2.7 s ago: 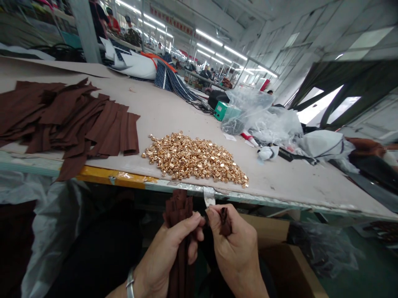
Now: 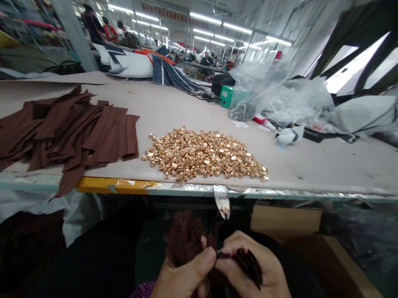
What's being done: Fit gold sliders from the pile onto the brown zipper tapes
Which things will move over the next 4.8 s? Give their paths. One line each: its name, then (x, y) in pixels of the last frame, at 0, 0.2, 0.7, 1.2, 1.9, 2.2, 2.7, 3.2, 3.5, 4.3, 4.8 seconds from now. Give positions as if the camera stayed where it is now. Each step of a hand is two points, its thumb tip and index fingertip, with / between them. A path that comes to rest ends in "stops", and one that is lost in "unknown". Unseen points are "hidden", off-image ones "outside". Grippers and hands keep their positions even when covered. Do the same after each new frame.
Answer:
thick bundle of brown zipper tapes: (185, 244) (188, 233) (190, 219) (195, 215) (194, 212) (195, 211) (193, 214) (196, 213) (200, 226) (193, 226) (193, 223)
bundle of brown zipper tapes with sliders: (248, 265) (268, 242) (258, 222) (254, 217) (252, 215) (253, 213) (252, 209) (242, 189) (260, 212) (251, 199) (254, 240)
brown zipper tape: (219, 267) (230, 266) (225, 254) (225, 252) (223, 246) (224, 242) (223, 238) (229, 242) (244, 266) hidden hidden
left hand: (214, 249)/(210, 267) (221, 230)/(221, 245) (221, 217)/(215, 235) (225, 216)/(221, 235) (224, 214)/(220, 229) (227, 213)/(221, 226) (220, 210)/(216, 227) (225, 207)/(218, 211) (236, 237)/(226, 241) (224, 227)/(220, 226) (225, 223)/(222, 230)
right hand: (220, 263)/(223, 269) (243, 234)/(235, 250) (234, 220)/(241, 233) (231, 215)/(238, 227) (230, 213)/(237, 225) (230, 209)/(237, 220) (228, 200)/(233, 216) (223, 182)/(223, 186) (226, 220)/(246, 226) (231, 193)/(230, 200) (233, 232)/(225, 228)

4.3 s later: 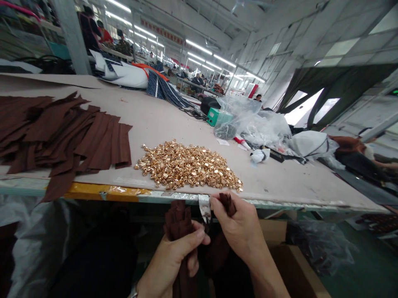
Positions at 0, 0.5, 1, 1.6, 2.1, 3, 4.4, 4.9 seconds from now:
thick bundle of brown zipper tapes: (179, 230) (180, 228) (184, 230) (173, 229) (182, 231) (180, 217) (181, 215) (189, 226)
bundle of brown zipper tapes with sliders: (228, 205) (229, 238) (242, 234) (237, 239) (241, 255) (232, 225) (224, 207) (222, 209)
brown zipper tape: hidden hidden hidden (205, 266) (208, 246) (207, 255) (208, 237) (212, 229)
left hand: (206, 229)/(203, 229) (207, 226)/(204, 234) (212, 241)/(208, 237) (203, 233)/(193, 238) (207, 232)/(199, 238) (207, 222)/(198, 236) (205, 212)/(201, 222) (216, 234)/(207, 236)
right hand: (213, 201)/(212, 207) (213, 233)/(207, 230) (213, 227)/(211, 223) (214, 237)/(215, 242) (215, 247)/(215, 242) (215, 226)/(219, 242) (211, 200)/(218, 212) (204, 212)/(211, 219)

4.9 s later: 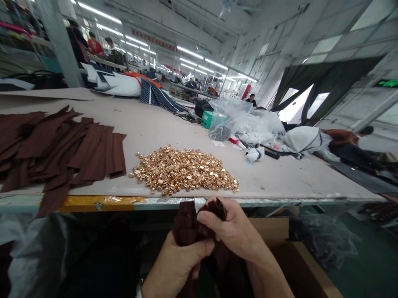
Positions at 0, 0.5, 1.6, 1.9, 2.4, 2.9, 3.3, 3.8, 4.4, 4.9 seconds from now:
thick bundle of brown zipper tapes: (186, 230) (174, 232) (177, 234) (176, 230) (187, 239) (177, 239) (178, 233) (179, 231) (178, 223) (179, 220)
bundle of brown zipper tapes with sliders: (216, 210) (196, 193) (232, 251) (227, 239) (226, 247) (238, 237) (235, 270) (236, 237) (229, 226) (226, 223)
gold zipper slider: hidden hidden (203, 230) (201, 223) (205, 219) stops
brown zipper tape: hidden hidden hidden hidden hidden (201, 274) (204, 259) (209, 266) (206, 259) (204, 255)
left hand: (213, 236)/(205, 239) (201, 234)/(195, 238) (203, 232)/(203, 238) (202, 229)/(198, 238) (219, 257)/(208, 242) (212, 247)/(200, 237) (203, 232)/(201, 244) (204, 232)/(201, 244) (206, 228)/(198, 237) (206, 225)/(200, 234)
right hand: (199, 216)/(207, 222) (190, 191)/(193, 195) (208, 244)/(203, 237) (207, 235)/(202, 226) (199, 253)/(198, 241) (214, 242)/(215, 244) (215, 262)/(210, 257) (215, 238)/(216, 247) (212, 229)/(217, 240) (209, 225)/(212, 239)

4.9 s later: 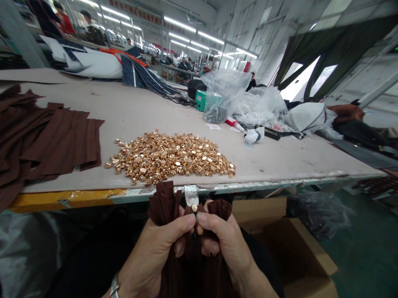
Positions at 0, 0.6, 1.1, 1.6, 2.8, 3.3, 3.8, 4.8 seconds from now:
thick bundle of brown zipper tapes: (164, 212) (162, 210) (162, 212) (168, 208) hidden hidden (169, 224) (168, 225)
bundle of brown zipper tapes with sliders: (219, 211) (218, 207) (215, 201) (207, 177) (199, 177) (202, 185) (216, 225) (214, 219)
brown zipper tape: (193, 248) (193, 243) (195, 238) (196, 229) hidden hidden hidden hidden
left hand: (196, 216)/(189, 226) (193, 208)/(188, 220) (189, 205)/(186, 221) (193, 203)/(188, 214) unknown
right hand: (199, 215)/(203, 230) (198, 210)/(202, 225) (196, 201)/(204, 213) (192, 176)/(195, 180) (205, 182)/(203, 174) (213, 194)/(205, 185) (199, 216)/(196, 221) (194, 216)/(196, 217)

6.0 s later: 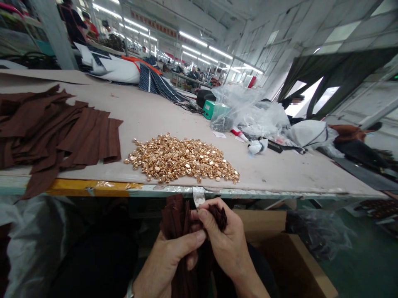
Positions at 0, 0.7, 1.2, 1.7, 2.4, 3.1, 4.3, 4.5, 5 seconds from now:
thick bundle of brown zipper tapes: (176, 224) (176, 226) (180, 233) (162, 228) (173, 225) (167, 214) (172, 211) stops
bundle of brown zipper tapes with sliders: (218, 218) (217, 211) (218, 244) (231, 231) (230, 242) (230, 217) (223, 210) (222, 209) (225, 205)
brown zipper tape: hidden hidden hidden (196, 254) (200, 250) (201, 251) (202, 240) (202, 239) (203, 230)
left hand: (204, 232)/(202, 239) (205, 232)/(201, 218) (212, 257)/(201, 239) (192, 224)/(185, 224) (198, 224)/(191, 237) (197, 216)/(191, 234) (204, 213)/(196, 225) (205, 212)/(200, 223) (200, 209)/(195, 219)
right hand: (202, 212)/(201, 216) (200, 205)/(201, 209) (190, 254)/(196, 242) (203, 233)/(202, 230) (205, 236)/(206, 242) (212, 216)/(218, 227) (208, 211)/(211, 227) (205, 208)/(207, 224) (207, 202)/(211, 213)

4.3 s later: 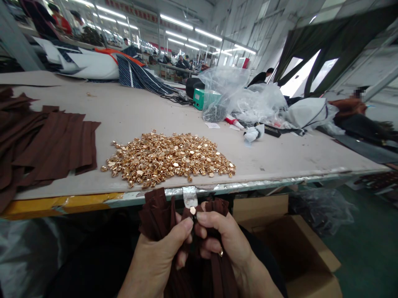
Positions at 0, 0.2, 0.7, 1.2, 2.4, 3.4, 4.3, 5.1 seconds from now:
thick bundle of brown zipper tapes: (157, 220) (160, 219) (158, 220) (162, 213) (158, 237) (171, 247) (159, 236) (154, 223)
bundle of brown zipper tapes with sliders: (216, 210) (215, 210) (218, 205) (204, 179) (214, 222) (220, 239) (221, 275) (224, 219)
brown zipper tape: (194, 248) (193, 248) (195, 237) (197, 240) hidden hidden hidden hidden
brown zipper tape: hidden hidden hidden hidden hidden (190, 241) (187, 262) (192, 260)
left hand: (195, 218)/(187, 231) (196, 216)/(191, 229) (190, 213)/(186, 225) (190, 206)/(184, 222) (186, 241)/(184, 239) (211, 268)/(207, 248) (187, 229)/(185, 246) (188, 219)/(180, 235)
right hand: (199, 214)/(204, 232) (195, 211)/(200, 228) (197, 205)/(204, 215) (193, 178)/(197, 183) (195, 216)/(195, 219) (187, 248)/(199, 250) (200, 257)/(192, 260) (203, 219)/(214, 230)

